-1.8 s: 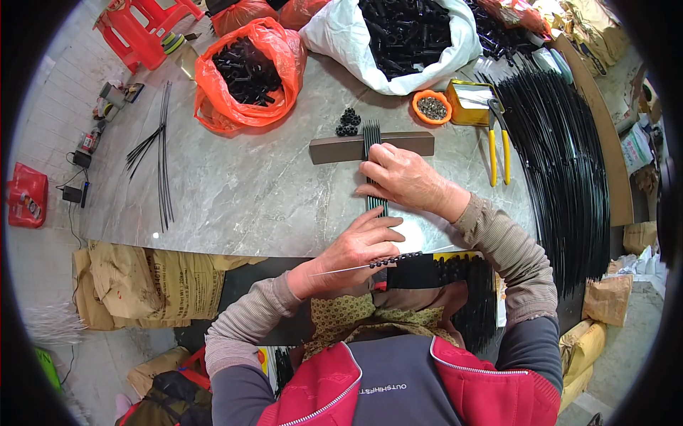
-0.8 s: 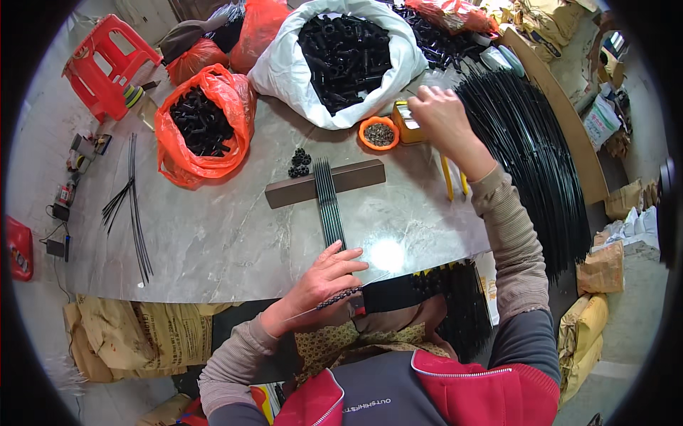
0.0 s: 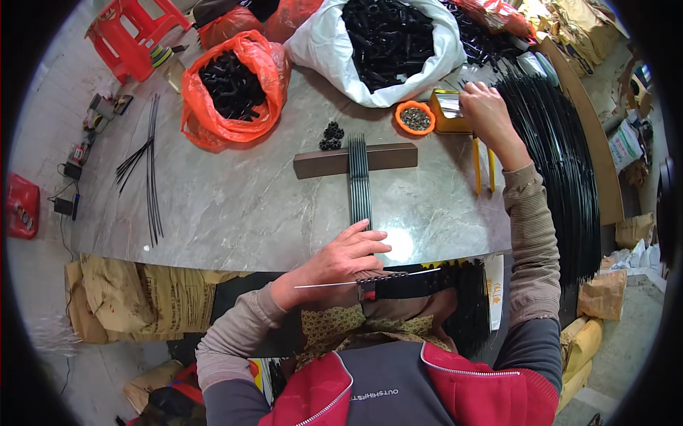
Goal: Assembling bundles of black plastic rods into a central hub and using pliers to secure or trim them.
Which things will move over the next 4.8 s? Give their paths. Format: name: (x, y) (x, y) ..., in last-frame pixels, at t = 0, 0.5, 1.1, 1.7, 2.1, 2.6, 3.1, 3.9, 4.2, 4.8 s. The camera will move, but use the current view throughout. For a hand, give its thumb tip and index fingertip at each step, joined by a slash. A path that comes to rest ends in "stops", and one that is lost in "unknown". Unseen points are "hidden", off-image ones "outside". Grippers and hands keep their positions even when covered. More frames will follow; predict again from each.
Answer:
thin silver wire: hidden hidden hidden (401, 133) (379, 140) (377, 142) (374, 142) (368, 140) stops
right hand: (465, 104)/(468, 104) (467, 103)/(469, 102) (463, 102)/(464, 101) (407, 134)/(408, 127) (396, 140)/(394, 137) (393, 139)/(390, 137) (391, 141)/(386, 138) (389, 141)/(380, 135) stops

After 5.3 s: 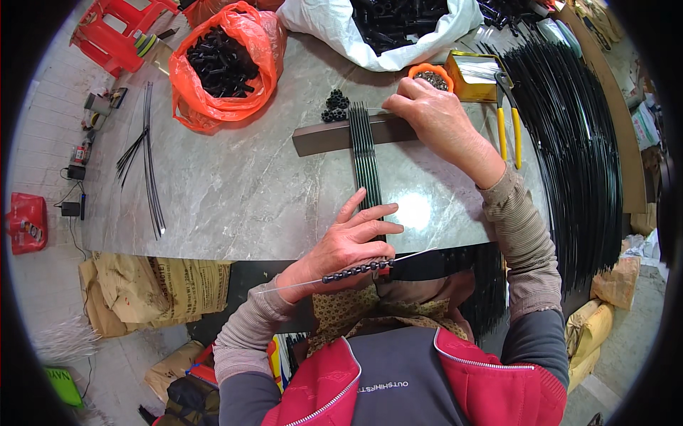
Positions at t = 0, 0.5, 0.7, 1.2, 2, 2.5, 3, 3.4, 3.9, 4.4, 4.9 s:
thin silver wire: (378, 109) (377, 108) (376, 107) (379, 106) (378, 109) (375, 108) (374, 108) (366, 108) (362, 107) (373, 108) (373, 108)
right hand: (405, 111)/(391, 102) (403, 111)/(391, 102) (404, 110)/(392, 102) (406, 107)/(398, 101) (403, 109)/(397, 103) (402, 111)/(393, 103) (401, 113)/(390, 104) (398, 111)/(379, 101) (384, 110)/(364, 100) (473, 66)/(475, 66) (485, 63)/(486, 64)

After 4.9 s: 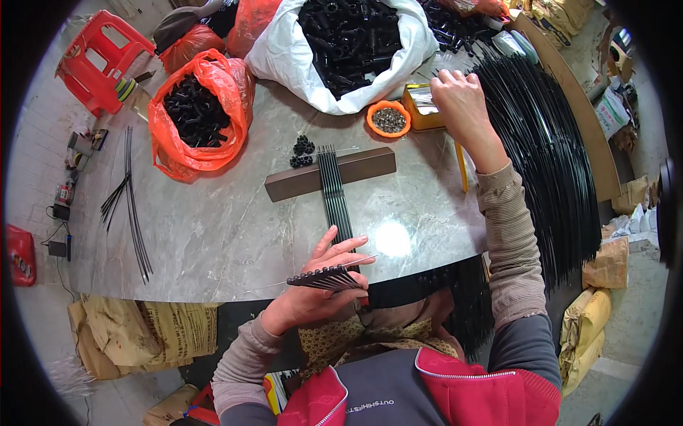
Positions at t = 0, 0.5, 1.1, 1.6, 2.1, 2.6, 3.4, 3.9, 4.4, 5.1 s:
thin silver wire: hidden (364, 120) (352, 142) (350, 143) (348, 143) (347, 143) (345, 144) stops
right hand: (440, 91)/(442, 92) (387, 124)/(383, 118) (371, 139)/(370, 135) (370, 140)/(367, 136) (367, 142)/(365, 137) unknown

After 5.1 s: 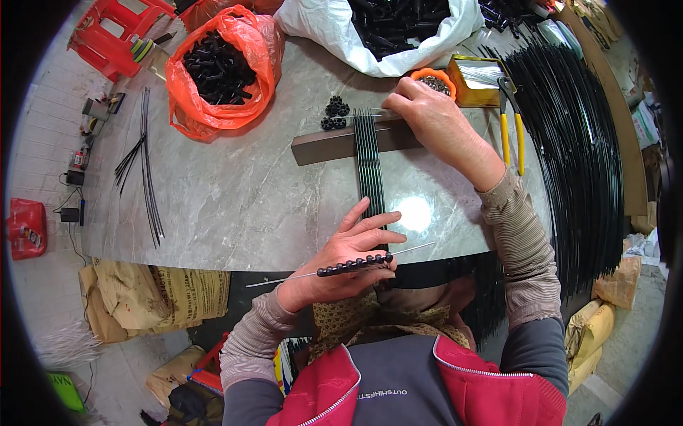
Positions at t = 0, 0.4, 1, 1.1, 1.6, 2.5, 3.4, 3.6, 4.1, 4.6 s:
bundle of black umbrella ribs: (372, 195) (372, 195) (372, 195) (372, 195) (373, 195) (369, 196) (313, 374) (319, 354) (481, 322) (450, 390)
right hand: (405, 111)/(394, 103) (404, 111)/(392, 103) (405, 111)/(391, 102) (404, 111)/(391, 101) (401, 112)/(379, 98) (375, 126)/(340, 117) (396, 369)/(397, 349) (415, 352)/(422, 329) (488, 321)/(499, 308) (445, 394)/(461, 394)

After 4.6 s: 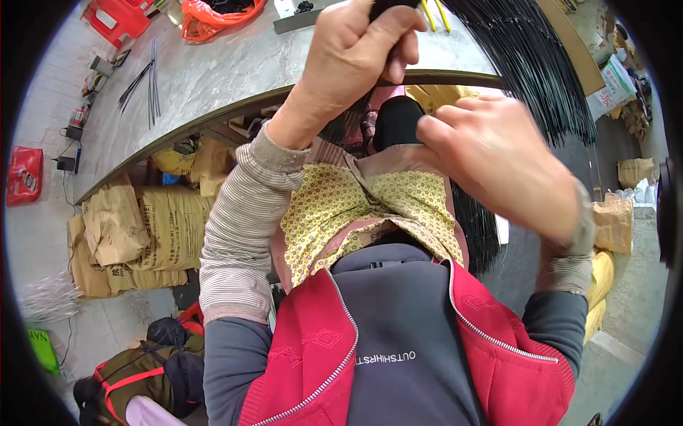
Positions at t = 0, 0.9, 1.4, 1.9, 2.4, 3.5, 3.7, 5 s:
bundle of black umbrella ribs: (382, 16) (356, 106) (353, 117) (362, 130) (355, 134) (353, 117) (357, 124) (356, 123)
thin silver wire: hidden hidden hidden (355, 120) (349, 116) hidden hidden (355, 99)
thin silver wire: hidden hidden hidden (358, 97) (349, 95) hidden hidden (351, 78)
left hand: (409, 14)/(416, 28) (351, 84)/(367, 87) (347, 65)/(368, 69) (362, 101)/(373, 116) (349, 98)/(364, 119) (334, 78)/(368, 96) (355, 91)/(376, 110) (326, 86)/(329, 84)
right hand: (427, 156)/(443, 140) (360, 203)/(358, 197) (358, 191)/(356, 183) (364, 219)/(363, 213) (371, 217)/(375, 208) (382, 71)/(353, 82) (375, 73)/(350, 84) (353, 101)/(335, 106)

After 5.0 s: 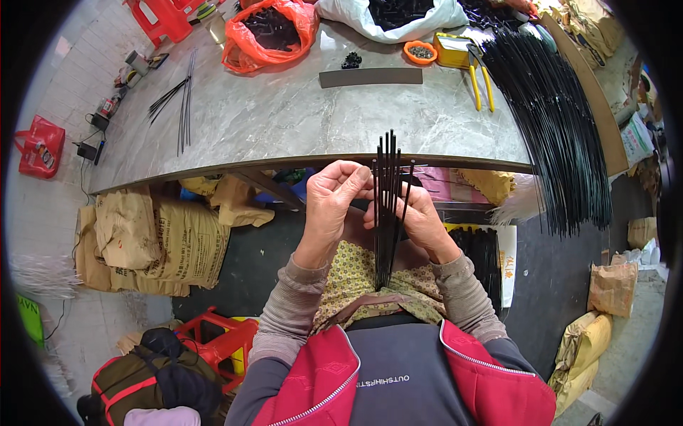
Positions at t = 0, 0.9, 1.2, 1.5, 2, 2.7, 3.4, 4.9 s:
bundle of black umbrella ribs: (386, 215) (389, 212) (386, 213) (383, 214) (374, 215) (372, 215) (384, 214) (387, 211)
thin silver wire: (386, 176) (384, 174) (385, 175) (385, 173) (387, 174) (383, 175) (388, 174) (371, 173)
left hand: (363, 173)/(366, 170) (358, 175)/(358, 166) (360, 172)/(360, 170) (359, 173)/(359, 168) (367, 188)/(362, 161) (366, 188)/(363, 179) (368, 182)/(369, 180) (353, 177)/(356, 165)
right hand: (387, 194)/(368, 191) (384, 196)/(369, 198) (382, 197)/(367, 198) (379, 197)/(361, 194) (374, 207)/(361, 204) (372, 209)/(364, 212) (372, 207)/(361, 210) (371, 205)/(364, 206)

